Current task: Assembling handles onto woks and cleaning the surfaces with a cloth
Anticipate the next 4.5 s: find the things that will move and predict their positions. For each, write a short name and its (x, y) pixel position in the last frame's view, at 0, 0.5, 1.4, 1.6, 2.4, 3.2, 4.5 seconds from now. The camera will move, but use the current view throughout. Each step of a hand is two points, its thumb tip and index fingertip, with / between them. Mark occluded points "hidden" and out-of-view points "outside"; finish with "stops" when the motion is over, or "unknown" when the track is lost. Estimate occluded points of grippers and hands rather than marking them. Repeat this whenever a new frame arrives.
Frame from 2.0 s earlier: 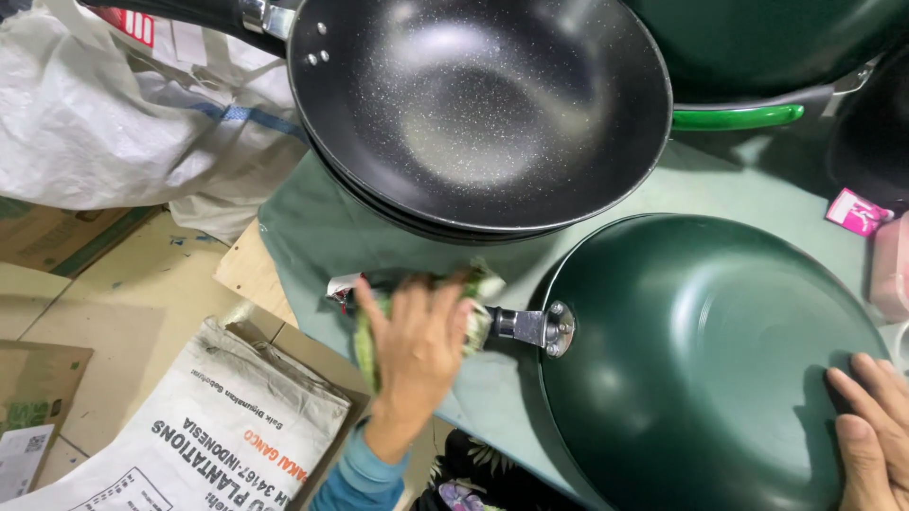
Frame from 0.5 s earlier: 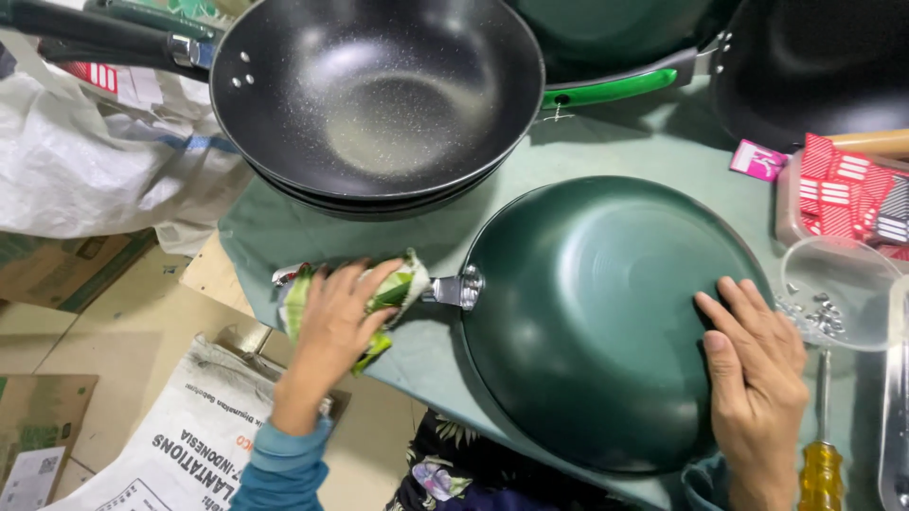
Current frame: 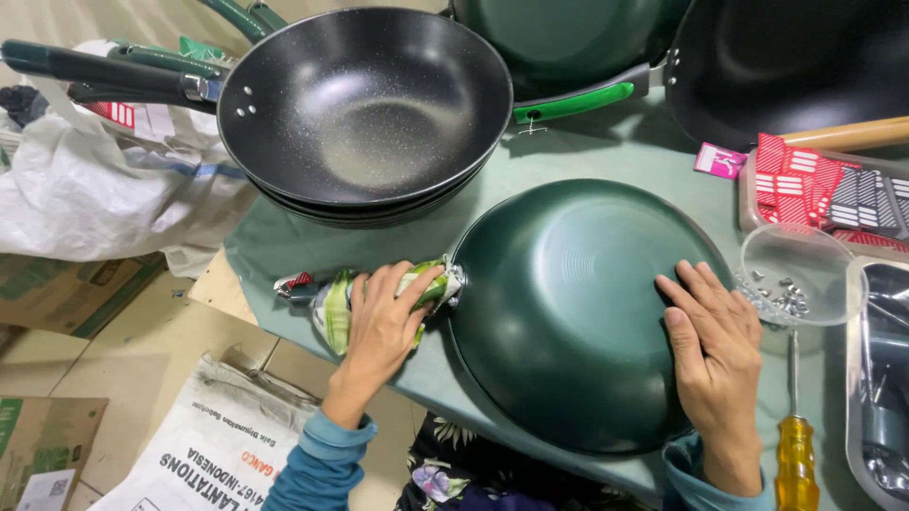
green and white patterned cloth: (372, 302) (338, 310) (512, 296) (515, 299) (565, 208) (638, 257) (565, 248)
left hand: (422, 310)/(436, 267) (370, 281)/(355, 260) (527, 230)/(535, 199) (525, 240)/(529, 202) (602, 157)/(599, 163) (712, 218)/(704, 207) (618, 206)/(625, 175)
right hand: (666, 313)/(660, 281) (670, 312)/(663, 281) (674, 314)/(669, 282) (672, 318)/(667, 285) (789, 309)/(789, 277) (851, 317)/(811, 280) (775, 296)/(773, 280)

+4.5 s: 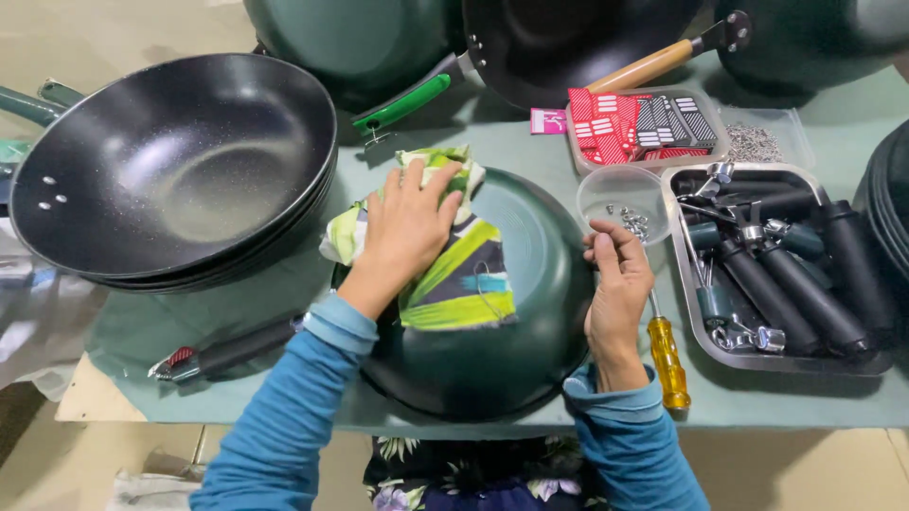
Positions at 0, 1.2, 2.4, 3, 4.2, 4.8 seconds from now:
green and white patterned cloth: (433, 248) (426, 340) (478, 300) (497, 285) (395, 283) (387, 264)
left hand: (461, 198)/(460, 170) (478, 343)/(467, 299) (543, 293)/(551, 253) (561, 282)/(565, 243) (401, 235)/(397, 198) (373, 215)/(371, 197)
right hand: (600, 231)/(595, 219) (573, 240)/(563, 219) (578, 234)/(570, 214) (634, 227)/(596, 206) (571, 239)/(563, 230) (571, 237)/(561, 226)

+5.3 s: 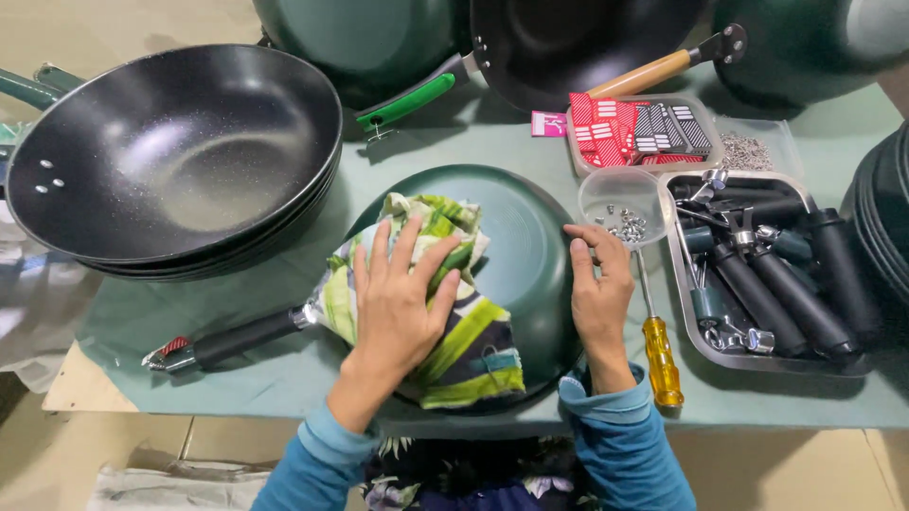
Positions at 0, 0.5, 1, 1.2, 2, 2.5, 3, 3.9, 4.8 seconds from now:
green and white patterned cloth: (426, 301) (489, 303) (515, 237) (514, 231) (457, 211) (421, 289) (407, 252) (492, 284) (451, 327)
left hand: (458, 273)/(457, 238) (550, 333)/(564, 281) (567, 210)/(558, 187) (562, 203)/(552, 185) (467, 159)/(459, 152) (425, 256)/(416, 216) (398, 203)/(396, 179) (550, 273)/(547, 232) (351, 229)/(380, 216)
right hand: (578, 240)/(566, 227) (602, 240)/(591, 221) (625, 231)/(610, 217) (631, 227)/(606, 213) (580, 242)/(579, 224) (580, 242)/(574, 226) (580, 243)/(572, 228) (583, 247)/(581, 233) (427, 353)/(440, 304)

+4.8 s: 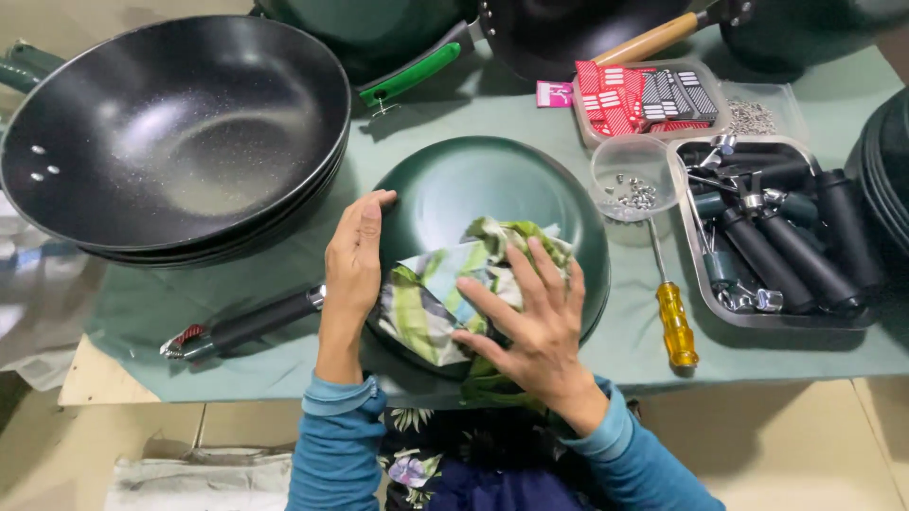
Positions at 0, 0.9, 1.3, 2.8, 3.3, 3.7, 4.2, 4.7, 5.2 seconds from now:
green and white patterned cloth: (476, 301) (513, 219) (458, 193) (481, 200) (424, 284) (513, 217) (458, 310) (550, 251) (558, 247)
left hand: (369, 206)/(395, 192) (382, 223)/(391, 204) (349, 226)/(337, 197) (325, 237)/(326, 199) (309, 233)/(333, 194) (313, 231)/(350, 197) (323, 230)/(358, 200) stops
right hand: (452, 329)/(464, 278) (493, 183)/(502, 152) (416, 136)/(441, 150) (437, 189)/(435, 155) (403, 310)/(384, 276) (474, 197)/(470, 164) (433, 341)/(427, 311) (535, 233)/(541, 204) (540, 214)/(543, 188)

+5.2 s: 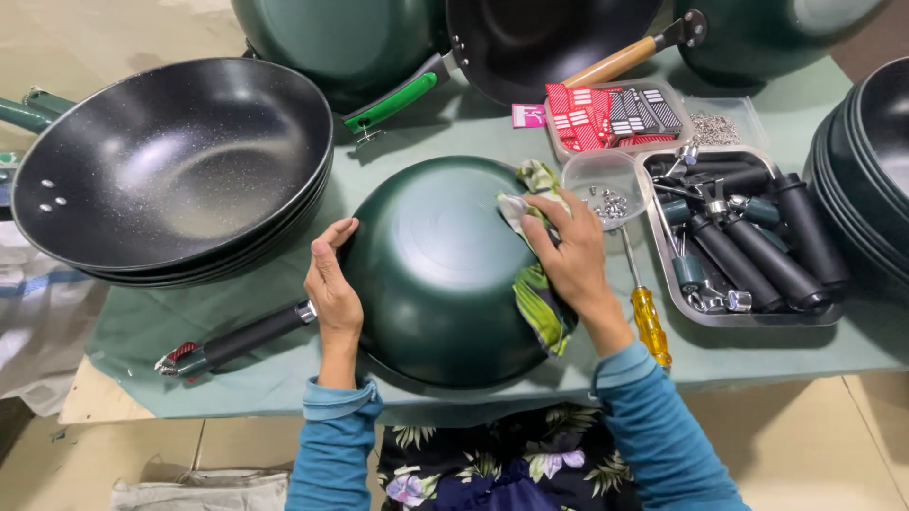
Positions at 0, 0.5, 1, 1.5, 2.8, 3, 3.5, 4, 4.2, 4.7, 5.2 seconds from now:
green and white patterned cloth: (540, 255) (487, 242) (430, 266) (492, 272) (568, 324) (553, 298) (493, 196) (366, 198) (366, 204) (476, 218) (522, 245)
left hand: (314, 242)/(352, 220) (316, 244)/(353, 223) (315, 245)/(353, 222) (314, 244)/(354, 221) (446, 228)/(431, 206) (456, 229)/(437, 205) (458, 232)/(425, 194) (458, 234)/(393, 181) (459, 237)/(397, 183) (450, 229)/(402, 180) (448, 230)/(427, 197)
right hand: (520, 225)/(523, 201) (453, 225)/(447, 197) (390, 261)/(381, 225) (464, 273)/(457, 239) (566, 282)/(578, 252) (543, 287)/(558, 250) (466, 163)/(476, 161) (359, 224)/(373, 216) (364, 236)/(363, 220) (452, 222)/(450, 202) (510, 259)/(505, 235)

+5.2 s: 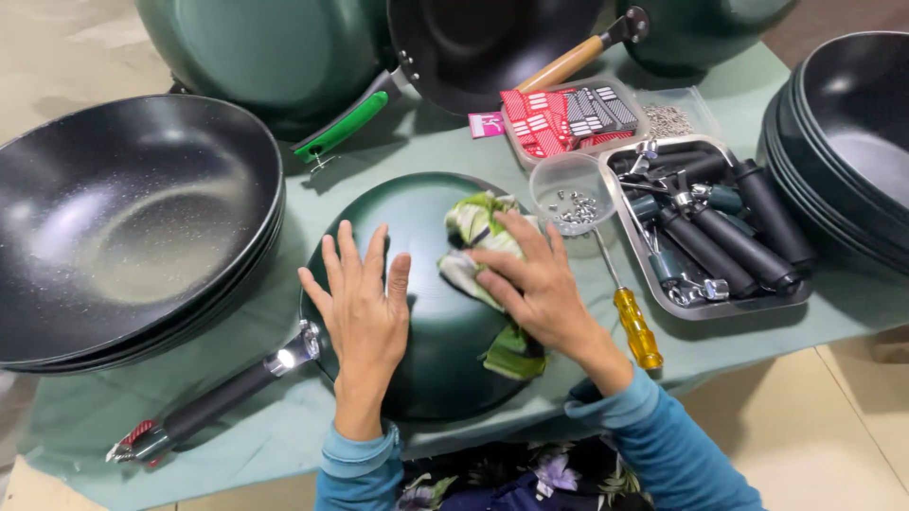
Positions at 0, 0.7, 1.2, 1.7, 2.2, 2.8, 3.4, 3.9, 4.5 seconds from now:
green and white patterned cloth: (490, 277) (572, 320) (598, 302) (588, 366) stops
green wok with black handle and red tag: (429, 295) (429, 295) (429, 295) (429, 295) (421, 306) (451, 345) (464, 274) (418, 205) (445, 258)
left hand: (411, 261)/(384, 227) (579, 336)/(557, 285) (590, 370)/(581, 326) (402, 431)/(397, 410) (363, 429)/(367, 393) (304, 493)/(327, 438) (209, 427)/(236, 408) (195, 258)/(205, 237) (254, 247)/(255, 211)
right hand: (479, 280)/(470, 257) (566, 316)/(565, 274) (591, 314)/(575, 281) (542, 363)/(540, 314) (529, 388)/(525, 337) (577, 317)/(599, 267) (655, 233)/(651, 237) (551, 177)/(568, 179) (565, 218)/(576, 237)

